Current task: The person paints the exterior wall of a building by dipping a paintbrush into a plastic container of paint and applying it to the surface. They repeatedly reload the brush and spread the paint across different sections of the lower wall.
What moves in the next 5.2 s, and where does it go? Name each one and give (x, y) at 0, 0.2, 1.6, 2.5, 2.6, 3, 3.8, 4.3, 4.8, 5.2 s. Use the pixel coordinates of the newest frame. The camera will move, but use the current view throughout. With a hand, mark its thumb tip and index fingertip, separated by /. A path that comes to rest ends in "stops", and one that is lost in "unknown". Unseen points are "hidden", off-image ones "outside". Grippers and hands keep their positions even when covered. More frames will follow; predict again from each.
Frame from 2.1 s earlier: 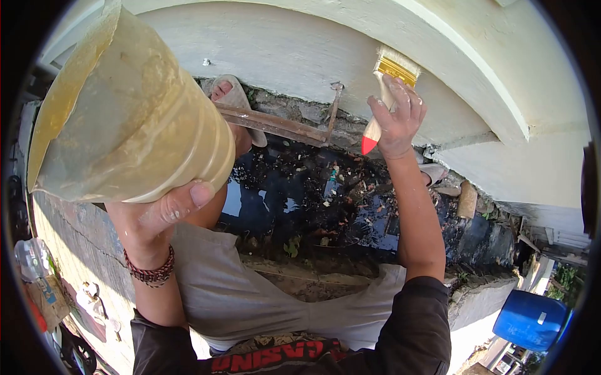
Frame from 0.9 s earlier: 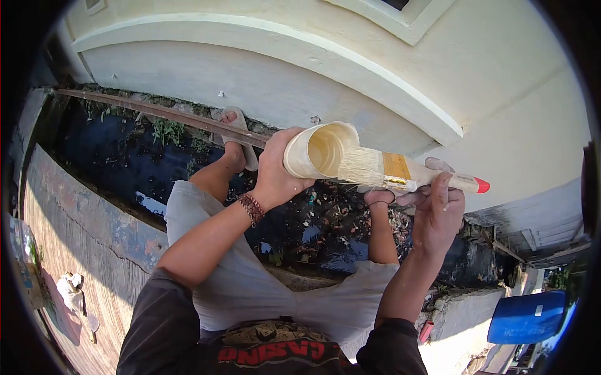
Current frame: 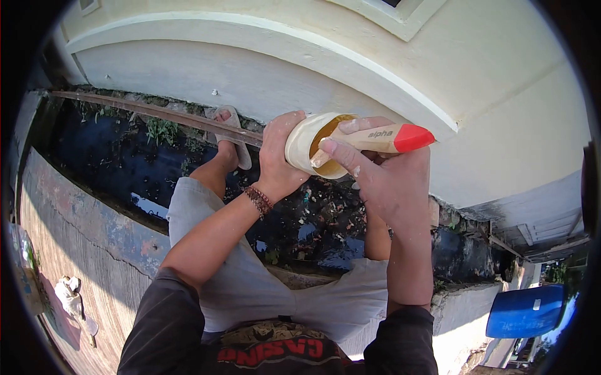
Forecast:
cut plastic bottle paint container: (319, 145) (323, 138) (318, 134) (321, 122) (322, 122) (322, 130) (323, 139) (329, 137) (287, 121) (278, 115)
wooden paintbrush with red tip: (362, 142) (366, 136) (347, 141) (359, 140) (355, 143) (372, 138) (384, 136) (368, 153) (394, 172) (354, 150)
left hand: (322, 157)/(305, 117) (326, 148)/(301, 107) (325, 142)/(299, 94) (315, 154)/(309, 102) (313, 158)/(310, 106) (312, 160)/(311, 112) (312, 167)/(316, 118) (319, 173)/(324, 122) (291, 161)/(283, 112) (295, 157)/(277, 115)
right hand: (335, 145)/(350, 134) (339, 136)/(356, 126) (348, 148)/(342, 133) (363, 159)/(356, 131) (361, 164)/(353, 138) (367, 153)/(368, 133) (373, 144)/(381, 124) (364, 165)/(369, 150) (399, 178)/(404, 178) (354, 155)/(357, 153)

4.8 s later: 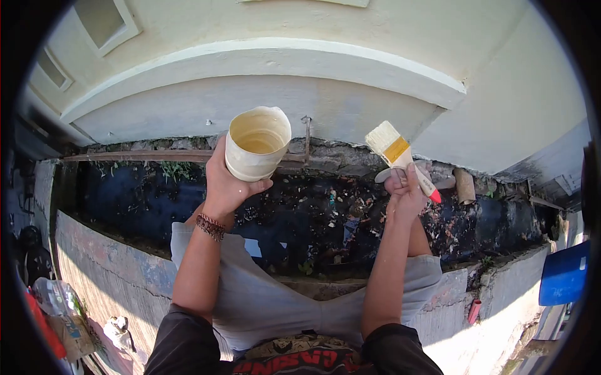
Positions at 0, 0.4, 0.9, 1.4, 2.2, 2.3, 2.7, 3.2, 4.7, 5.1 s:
cut plastic bottle paint container: (257, 142) (247, 139) (243, 154) (245, 149) (252, 151) (256, 149) (257, 150) (259, 151) (261, 147) (261, 144)
wooden paintbrush with red tip: (402, 160) (356, 145) (348, 151) (344, 157) (349, 145) (347, 135) (348, 162) (344, 146) (347, 141) (336, 158)
left hand: (274, 183)/(251, 134) (276, 177)/(250, 138) (276, 185)/(244, 148) (275, 182)/(251, 147) (280, 184)/(255, 148) (284, 182)/(257, 145) (283, 183)/(257, 145) (287, 184)/(261, 146) (288, 182)/(263, 147) (289, 178)/(264, 141)
right hand: (409, 166)/(415, 165) (357, 150)/(360, 147) (347, 152)/(350, 151) (342, 154)/(346, 153) (345, 144)/(348, 143) (345, 136)/(350, 134) (345, 157)/(347, 157) (344, 147)/(346, 146) (343, 140)/(347, 140) (330, 154)/(334, 154)

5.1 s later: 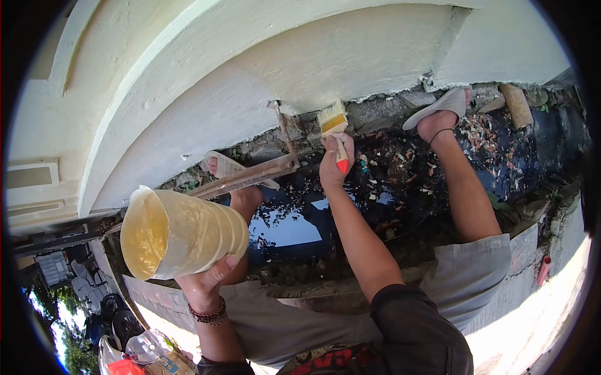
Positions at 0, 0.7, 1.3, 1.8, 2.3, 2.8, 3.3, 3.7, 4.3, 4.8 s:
cut plastic bottle paint container: (182, 233) (176, 244) (172, 247) (190, 243) (195, 248) (184, 268) (189, 231) (161, 245) (161, 242) (169, 243)
wooden paintbrush with red tip: (336, 135) (336, 133) (363, 116) (393, 89) (415, 150) (451, 145) (398, 112) (318, 131) (292, 142) (304, 185)
left hand: (234, 260)/(192, 214) (229, 273)/(190, 227) (223, 275)/(182, 229) (248, 267)/(188, 210) (266, 287)/(194, 227) (242, 303)/(182, 257) (251, 256)/(199, 216) (220, 278)/(158, 237) (197, 265)/(157, 239) (201, 269)/(156, 241)
right hand: (326, 134)/(331, 132) (328, 125)/(333, 123) (359, 114)/(367, 112) (393, 96)/(398, 92) (418, 148)/(419, 141) (452, 143)/(453, 130) (400, 113)/(404, 108) (311, 145)/(324, 122) (285, 138)/(296, 132) (308, 185)/(316, 171)

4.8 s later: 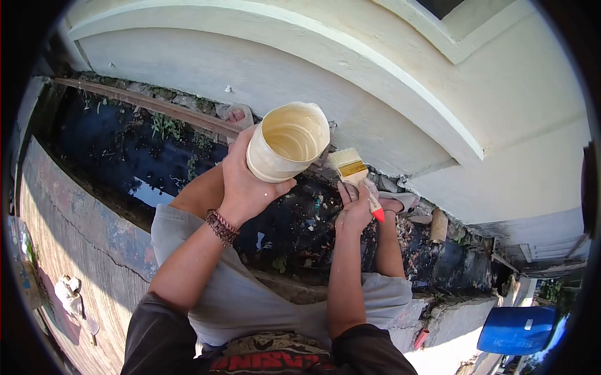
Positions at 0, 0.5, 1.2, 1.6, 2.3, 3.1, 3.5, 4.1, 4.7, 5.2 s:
cut plastic bottle paint container: (287, 142) (330, 171) (351, 190) (354, 187) (356, 185) (361, 179) (365, 169) (350, 192) (349, 188) (304, 146)
wooden paintbrush with red tip: (357, 181) (451, 223) (444, 228) (407, 203) (432, 205) (436, 234) (425, 226) (421, 199) (400, 229) (412, 191)
left hand: (294, 180)/(269, 128) (324, 197)/(311, 149) (346, 196)/(336, 153) (360, 194)/(340, 147) (363, 193)/(340, 142) (360, 197)/(344, 142) (348, 203)/(351, 147) (334, 207)/(347, 158) (329, 216)/(340, 165) (301, 188)/(291, 134)
right hand: (364, 182)/(368, 179) (502, 217)/(471, 200) (424, 226)/(436, 209) (378, 215)/(402, 193) (406, 217)/(418, 191) (426, 240)/(429, 227) (420, 238)/(429, 223) (421, 210)/(428, 179) (390, 242)/(400, 237) (426, 208)/(427, 199)

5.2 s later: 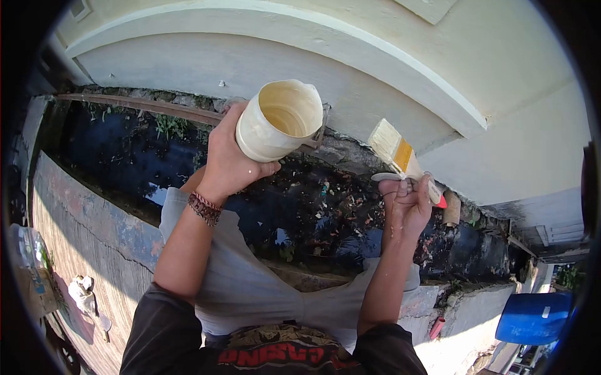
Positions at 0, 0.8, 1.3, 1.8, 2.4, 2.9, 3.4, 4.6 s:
cut plastic bottle paint container: (279, 120) (192, 95) (186, 101) (183, 101) (174, 100) (172, 102) (167, 104) (177, 146)
wooden paintbrush with red tip: (407, 162) (343, 112) (331, 111) (338, 105) (323, 123) (324, 106) (331, 111) (323, 108)
left hand: (280, 162)/(264, 109) (225, 129)/(208, 103) (221, 131)/(208, 106) (219, 135)/(203, 105) (213, 137)/(195, 106) (210, 140)/(192, 110) (204, 141)/(187, 110) (185, 123)/(167, 99)
right hand: (424, 179)/(425, 170) (340, 116)/(345, 111) (332, 114)/(335, 106) (333, 111)/(334, 102) (325, 132)/(321, 115) (324, 112)/(323, 102) (333, 122)/(327, 104) (325, 125)/(314, 118)

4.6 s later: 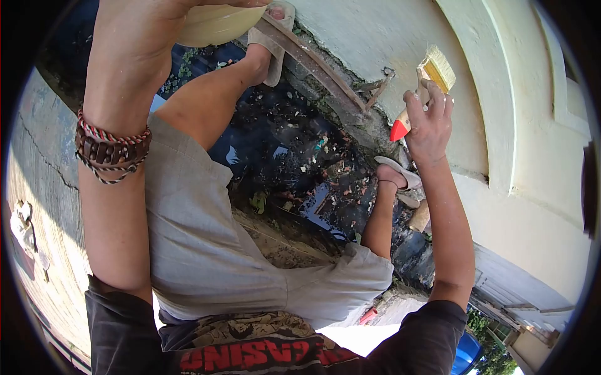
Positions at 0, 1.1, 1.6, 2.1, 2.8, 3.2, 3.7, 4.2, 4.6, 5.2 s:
cut plastic bottle paint container: (218, 21) outside outside outside outside outside outside outside outside outside
wooden paintbrush with red tip: (424, 91) (388, 94) (387, 87) (412, 88) (406, 76) (435, 71) (376, 67) (444, 72) (373, 68) (422, 65)
left hand: outside outside (260, 2)/outside outside outside (267, 5)/outside (258, 7)/outside (250, 7)/outside (255, 5)/outside (250, 9)/outside
right hand: (413, 108)/(408, 94) (388, 99)/(389, 95) (379, 98)/(380, 89) (394, 97)/(395, 90) (409, 87)/(408, 79) (429, 82)/(429, 71) (366, 75)/(364, 69) (421, 78)/(422, 70) (372, 80)/(371, 71) (399, 74)/(401, 70)

